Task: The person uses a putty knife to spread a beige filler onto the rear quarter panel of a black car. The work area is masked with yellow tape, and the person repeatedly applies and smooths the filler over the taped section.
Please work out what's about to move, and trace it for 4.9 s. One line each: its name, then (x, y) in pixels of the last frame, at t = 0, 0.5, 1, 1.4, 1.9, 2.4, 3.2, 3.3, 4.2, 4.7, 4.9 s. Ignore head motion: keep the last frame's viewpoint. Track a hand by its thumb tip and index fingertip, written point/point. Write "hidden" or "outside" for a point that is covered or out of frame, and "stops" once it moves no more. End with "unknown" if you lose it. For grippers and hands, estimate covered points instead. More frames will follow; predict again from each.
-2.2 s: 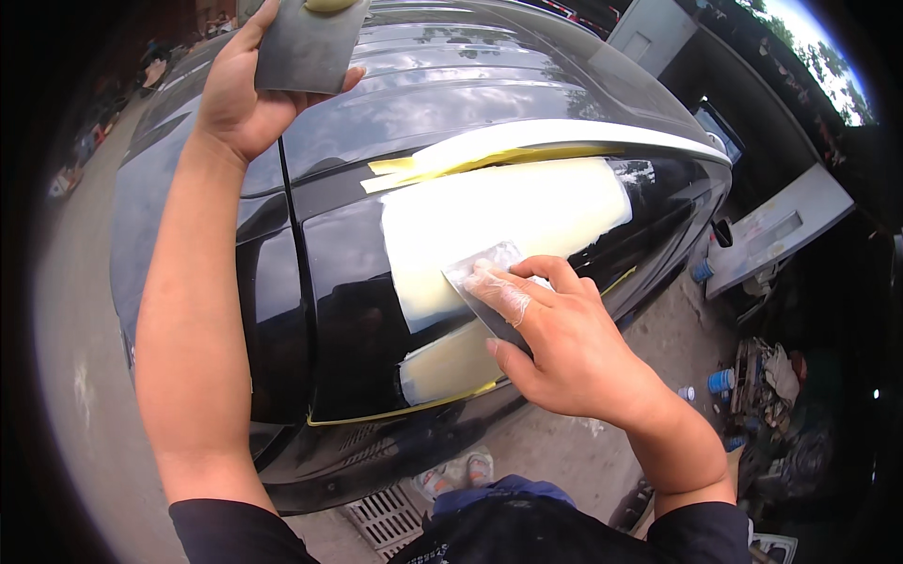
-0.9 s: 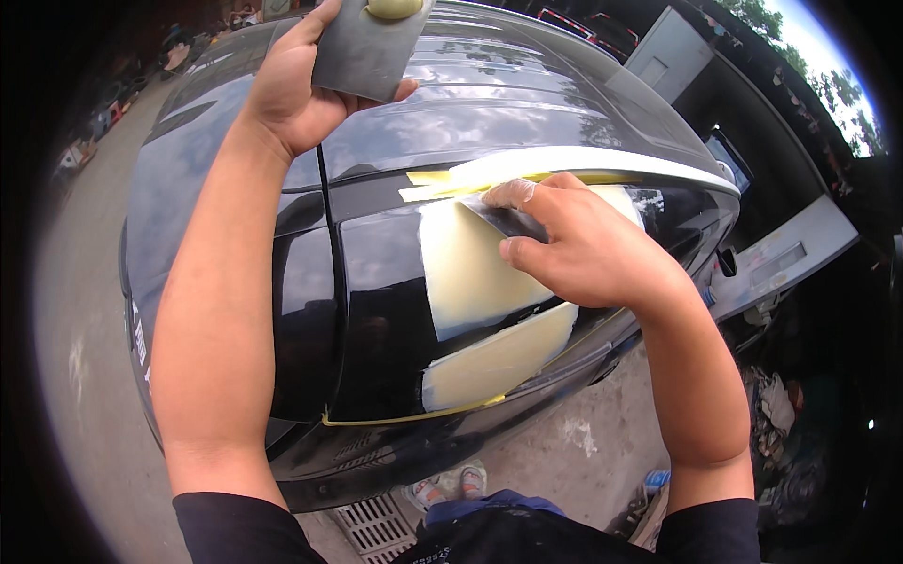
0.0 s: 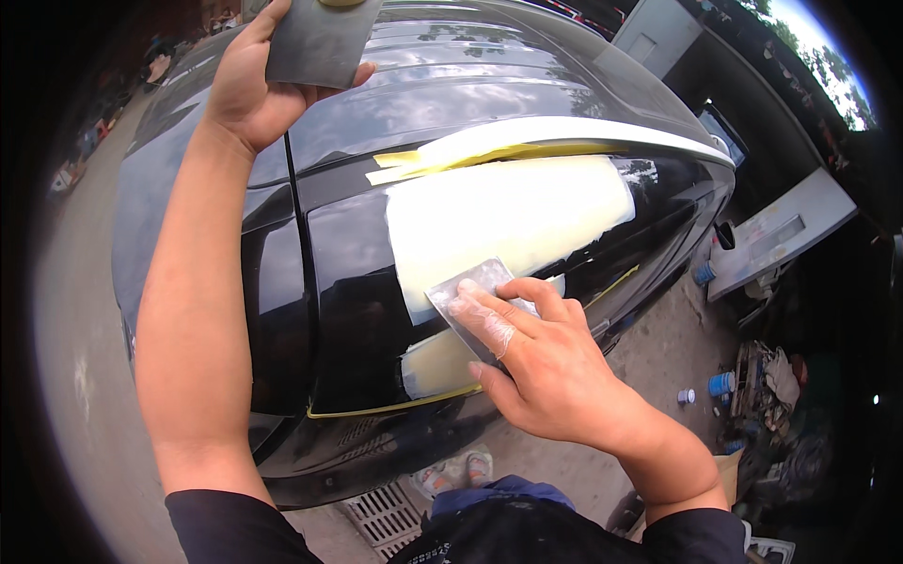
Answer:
metal mixing plate with beige filler: (325, 28) (371, 33) (471, 88) (398, 37) (390, 43) (396, 46) (387, 46) (386, 50) (380, 47) stops
flat metal putty knife: (477, 306) (611, 242) (530, 128) (560, 185) (476, 194) (460, 193) (478, 306) (490, 317) (526, 181) (524, 252) (523, 282)
left hand: outside (318, 7)/(381, 12) (416, 54)/(484, 80) (351, 3)/(412, 26) (341, 10)/(410, 12) (346, 1)/(422, 12) (333, 2)/(408, 8) (335, 8)/(407, 14) (322, 15)/(399, 25) (319, 18)/(397, 23) (317, 25)/(399, 22)
right hand: (492, 366)/(465, 305) (598, 294)/(605, 224) (538, 200)/(523, 145) (581, 231)/(556, 169) (501, 213)/(479, 181) (485, 211)/(465, 186) (496, 363)/(474, 305) (507, 371)/(486, 314) (540, 202)/(522, 167) (538, 298)/(521, 243) (531, 338)/(519, 284)

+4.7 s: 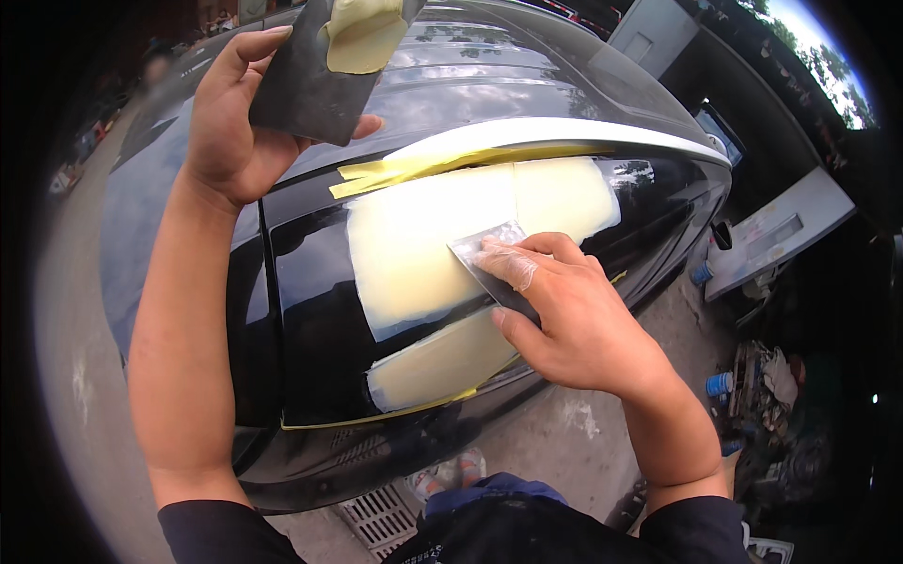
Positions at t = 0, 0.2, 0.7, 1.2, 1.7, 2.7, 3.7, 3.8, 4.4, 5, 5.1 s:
metal mixing plate with beige filler: (333, 62) (336, 63) (352, 60) (412, 77) (362, 52) (360, 52) (352, 56) (353, 56) (352, 58) (362, 68) (369, 72)
flat metal putty knife: (495, 264) (496, 295) (553, 289) (487, 107) (516, 195) (405, 250) (481, 194) (478, 190) (454, 233) (476, 340) (506, 300)
left hand: (273, 33)/(355, 30) (273, 40)/(357, 29) (286, 56)/(354, 20) (350, 90)/(394, 36) (308, 71)/(342, 27) (314, 66)/(340, 27) (302, 72)/(332, 32) (303, 70)/(333, 32) (304, 72)/(332, 32) (315, 79)/(346, 38) (318, 86)/(352, 41)
right hand: (510, 312)/(492, 254) (504, 353)/(491, 297) (548, 344)/(541, 282) (475, 196)/(480, 107) (522, 233)/(507, 180) (428, 297)/(409, 242) (499, 217)/(481, 179) (494, 215)/(478, 177) (473, 279)/(452, 225) (485, 391)/(469, 343) (505, 365)/(491, 304)

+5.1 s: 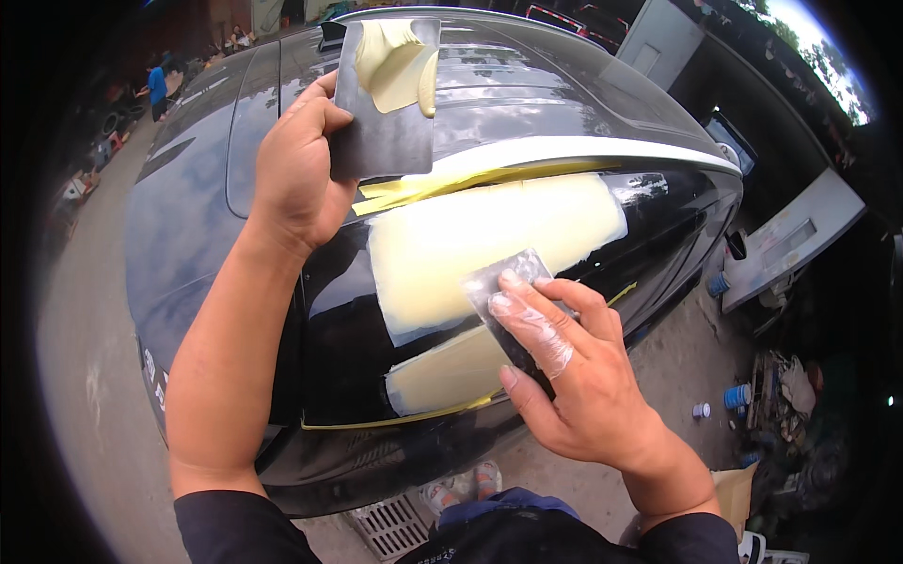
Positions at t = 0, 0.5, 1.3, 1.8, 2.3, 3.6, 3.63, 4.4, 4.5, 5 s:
metal mixing plate with beige filler: (385, 99) (375, 74) (326, 69) (326, 74) (327, 76) (314, 73) (311, 73) (650, 350) (668, 363) (665, 412)
flat metal putty knife: (514, 307) (530, 163) (430, 177) (456, 181) (509, 175) (708, 272) (708, 281) (658, 414) (659, 415) (726, 417)
left hand: (339, 112)/(368, 70) (326, 99)/(357, 53) (288, 89)/(308, 55) (287, 91)/(306, 57) (285, 95)/(304, 61) (277, 98)/(294, 61) (273, 98)/(289, 61) (630, 408)/(632, 332) (646, 423)/(661, 352) (640, 439)/(670, 405)
right hand: (513, 369)/(499, 311) (548, 204)/(526, 139) (487, 149)/(421, 142) (508, 157)/(455, 150) (547, 156)/(504, 151) (722, 281)/(746, 240) (722, 291)/(745, 251) (677, 418)/(692, 358) (675, 419)/(688, 357) (742, 422)/(764, 357)

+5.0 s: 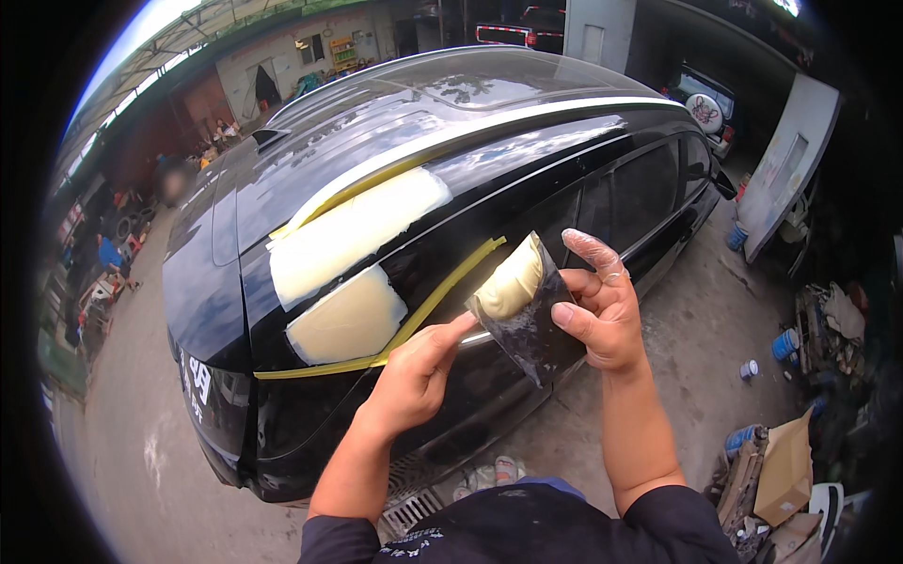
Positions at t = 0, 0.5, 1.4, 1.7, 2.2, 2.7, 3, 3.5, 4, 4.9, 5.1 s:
metal mixing plate with beige filler: (473, 324) (475, 378) (424, 292) (253, 232) (240, 178) (250, 185) stops
flat metal putty knife: (529, 313) (523, 336) (474, 311) (503, 251) (399, 197) (375, 192) (375, 192) (374, 198) (373, 199) (367, 218) (367, 230)
left hand: (454, 353)/(470, 316) (456, 369)/(465, 332) (419, 337)/(409, 297) (238, 255)/(235, 225) (224, 190)/(227, 172) (231, 193)/(237, 177) stops
right hand: (560, 316)/(570, 239) (552, 361)/(526, 317) (496, 347)/(473, 322) (509, 277)/(499, 237) (408, 211)/(395, 190) (379, 201)/(377, 185) (377, 201)/(377, 186) (378, 204)/(376, 188) (376, 207)/(374, 191) (374, 228)/(369, 209) (376, 246)/(367, 224)

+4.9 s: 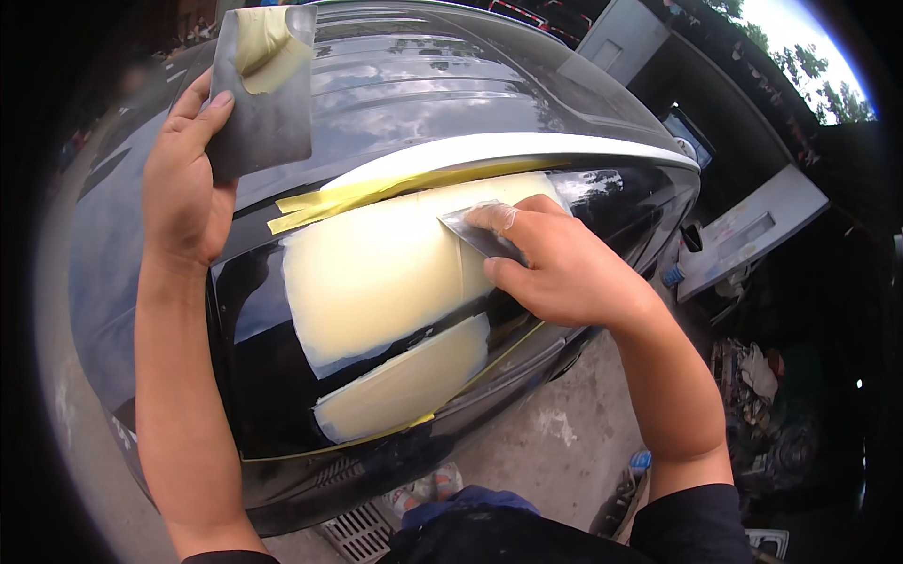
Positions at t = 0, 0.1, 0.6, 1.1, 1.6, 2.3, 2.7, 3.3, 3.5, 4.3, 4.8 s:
metal mixing plate with beige filler: (264, 90) (263, 91) (262, 90) (269, 89) (269, 88) (271, 90) (346, 125) (295, 79) (296, 84) (304, 87) (299, 93)
flat metal putty knife: (481, 234) (483, 256) (491, 320) (475, 212) (449, 220) (453, 340) (490, 205) (516, 199) (493, 217) (424, 225) (421, 309)
left hand: (220, 96)/(239, 68) (219, 96)/(236, 69) (219, 95)/(236, 68) (227, 94)/(245, 64) (227, 94)/(249, 64) (226, 94)/(246, 64) (291, 142)/(326, 90) (235, 125)/(260, 61) (239, 124)/(263, 66) (252, 122)/(275, 65) (248, 120)/(271, 67)
right hand: (499, 259)/(481, 216) (500, 293)/(480, 244) (500, 371)/(486, 316) (491, 235)/(474, 189) (470, 238)/(451, 199) (464, 395)/(446, 341) (493, 288)/(494, 177) (516, 236)/(508, 172) (503, 245)/(485, 192) (445, 254)/(426, 208) (441, 368)/(418, 305)

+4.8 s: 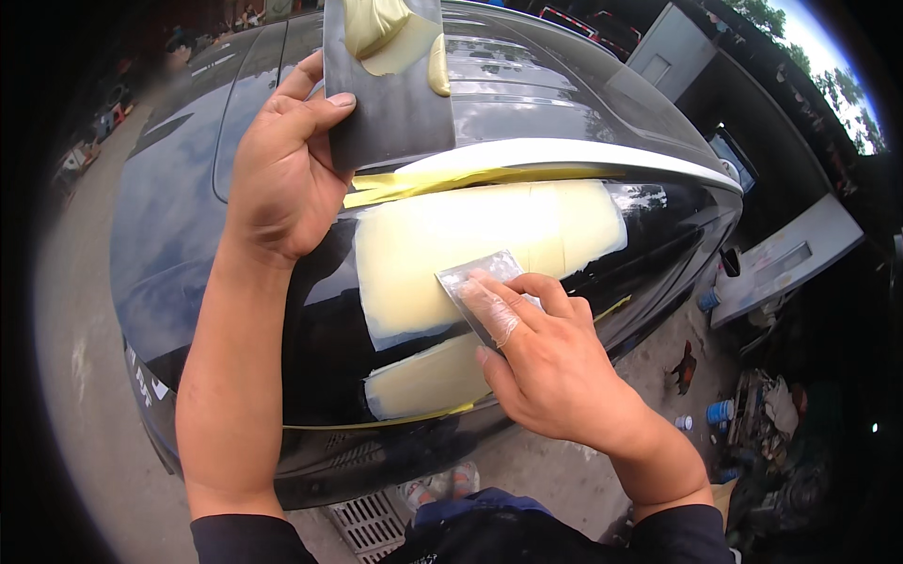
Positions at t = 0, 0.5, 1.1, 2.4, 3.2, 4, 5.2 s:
metal mixing plate with beige filler: (387, 79) (401, 91) (380, 67) (389, 79) (380, 79) (377, 79) (371, 80)
flat metal putty knife: (483, 293) (538, 260) (538, 210) (445, 343) (556, 199) (527, 263) (566, 197)
left hand: (336, 97)/(358, 52) (346, 113)/(374, 64) (320, 99)/(348, 45) (333, 103)/(358, 53) (324, 108)/(348, 58) (319, 107)/(344, 55) (311, 107)/(334, 63)
right hand: (495, 352)/(480, 290) (533, 335)/(531, 248) (544, 249)/(534, 185) (461, 406)/(433, 347) (577, 222)/(558, 181) (547, 313)/(524, 252) (590, 216)/(570, 180)

